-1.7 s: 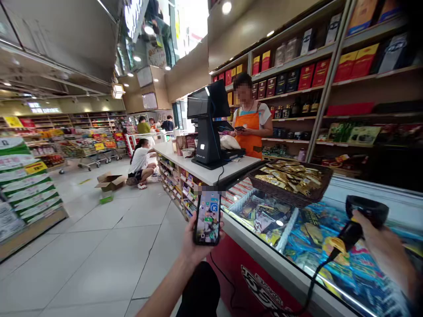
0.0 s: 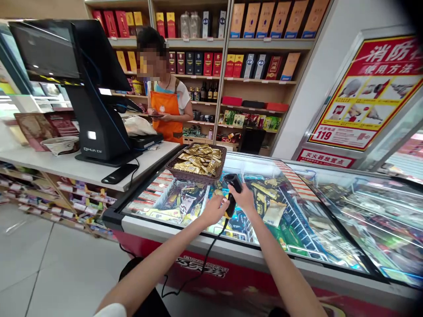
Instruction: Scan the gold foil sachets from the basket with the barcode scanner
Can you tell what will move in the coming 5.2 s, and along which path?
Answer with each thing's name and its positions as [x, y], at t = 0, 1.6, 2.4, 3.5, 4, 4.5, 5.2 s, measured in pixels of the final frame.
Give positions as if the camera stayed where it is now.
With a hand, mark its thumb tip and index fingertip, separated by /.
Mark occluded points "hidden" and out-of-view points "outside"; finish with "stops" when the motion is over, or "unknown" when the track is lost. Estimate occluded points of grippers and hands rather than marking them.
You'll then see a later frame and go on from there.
black and yellow barcode scanner: [232, 193] [250, 182] [239, 183] [232, 174] [227, 178] [228, 178] [233, 165]
gold foil sachet: hidden hidden hidden hidden hidden [239, 162] [260, 163]
left hand: [231, 206]/[229, 199] [223, 159]/[221, 191] [245, 199]/[239, 192] [234, 179]/[233, 179] [230, 182]/[228, 185] [227, 172]/[235, 182] [241, 168]/[235, 172]
right hand: [229, 186]/[235, 190] [302, 169]/[295, 204] [256, 184]/[264, 195] unknown

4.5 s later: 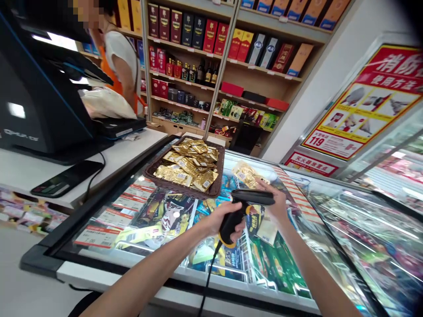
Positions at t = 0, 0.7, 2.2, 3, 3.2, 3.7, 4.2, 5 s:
black and yellow barcode scanner: [240, 210] [249, 191] [257, 165] [251, 150] [250, 150] [246, 138] [230, 132] [250, 145]
gold foil sachet: [247, 175] [274, 181] [280, 152] [303, 179] [321, 192] hidden hidden hidden
gold foil sachet: hidden hidden hidden hidden hidden hidden [212, 171] [294, 153]
left hand: [243, 205]/[250, 217] [262, 199]/[249, 199] [267, 172]/[263, 171] [260, 155]/[254, 155] [259, 155]/[254, 154] [254, 142]/[249, 141] [240, 135]/[235, 136] [263, 149]/[256, 148]
right hand: [261, 187]/[260, 180] [282, 187]/[278, 186] [288, 157]/[287, 157] [307, 186]/[312, 186] [308, 191]/[316, 194] [237, 162]/[235, 161] [208, 174]/[213, 168] [308, 149]/[307, 151]

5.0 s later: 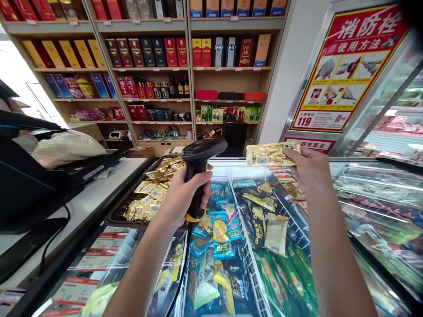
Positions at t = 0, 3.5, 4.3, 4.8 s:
black and yellow barcode scanner: [198, 173] [209, 180] [203, 175] [209, 178]
gold foil sachet: hidden [203, 165] [251, 182] [256, 148]
left hand: [216, 173]/[212, 171] [226, 184]/[220, 187] [221, 174]/[216, 177] [227, 177]/[221, 183]
right hand: [282, 148]/[284, 148] [217, 177]/[218, 182] [251, 174]/[252, 174] [263, 149]/[269, 147]

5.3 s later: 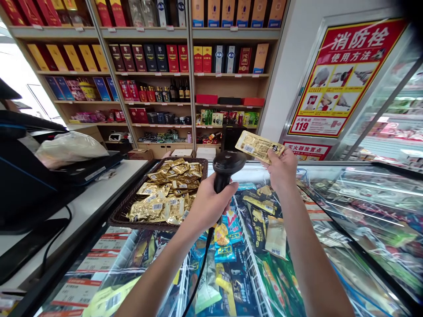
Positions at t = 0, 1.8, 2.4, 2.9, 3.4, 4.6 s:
black and yellow barcode scanner: [223, 179] [220, 178] [218, 177] [200, 170] [205, 170] [223, 181]
gold foil sachet: hidden hidden hidden [227, 170] [239, 174] [254, 152]
left hand: [238, 183]/[230, 188] [236, 181]/[229, 185] [235, 184]/[230, 187] [219, 174]/[213, 178] [221, 171]/[217, 177] [238, 185]/[231, 189]

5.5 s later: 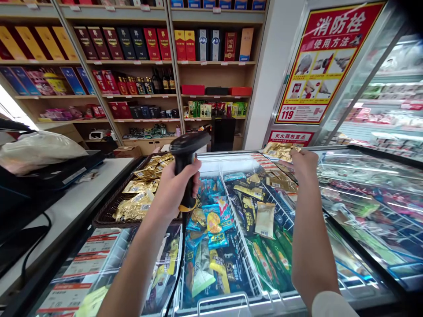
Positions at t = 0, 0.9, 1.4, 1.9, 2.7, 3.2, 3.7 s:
black and yellow barcode scanner: [186, 165] [193, 169] [184, 168] [185, 167] [184, 166] [187, 168] [207, 174]
gold foil sachet: hidden hidden hidden hidden [227, 166] [233, 152] [247, 141]
left hand: [205, 163]/[196, 172] [210, 172]/[205, 179] [201, 172]/[195, 181] [203, 171]/[196, 176] [202, 166]/[199, 171] [205, 166]/[200, 172] [222, 174]/[215, 180]
right hand: [290, 152]/[295, 154] [202, 168]/[203, 176] [203, 181]/[208, 185] [212, 168]/[215, 162] [225, 158]/[230, 160] [237, 150]/[239, 153] [250, 145]/[253, 143]

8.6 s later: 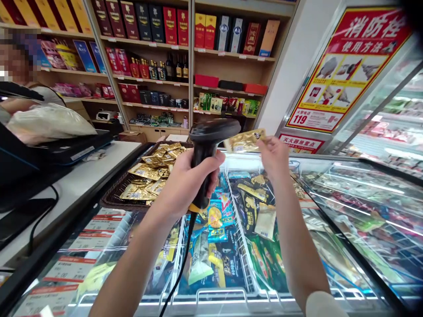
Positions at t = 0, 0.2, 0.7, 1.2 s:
black and yellow barcode scanner: [206, 157] [214, 160] [214, 160] [219, 164]
gold foil sachet: [246, 141] [256, 143] [250, 142] [258, 135]
left hand: [229, 160]/[220, 168] [233, 161]/[226, 165] [234, 161]/[227, 167] [236, 167]/[229, 170]
right hand: [256, 144]/[257, 145] [265, 144]/[271, 147] [258, 144]/[267, 149] [267, 140]/[274, 146]

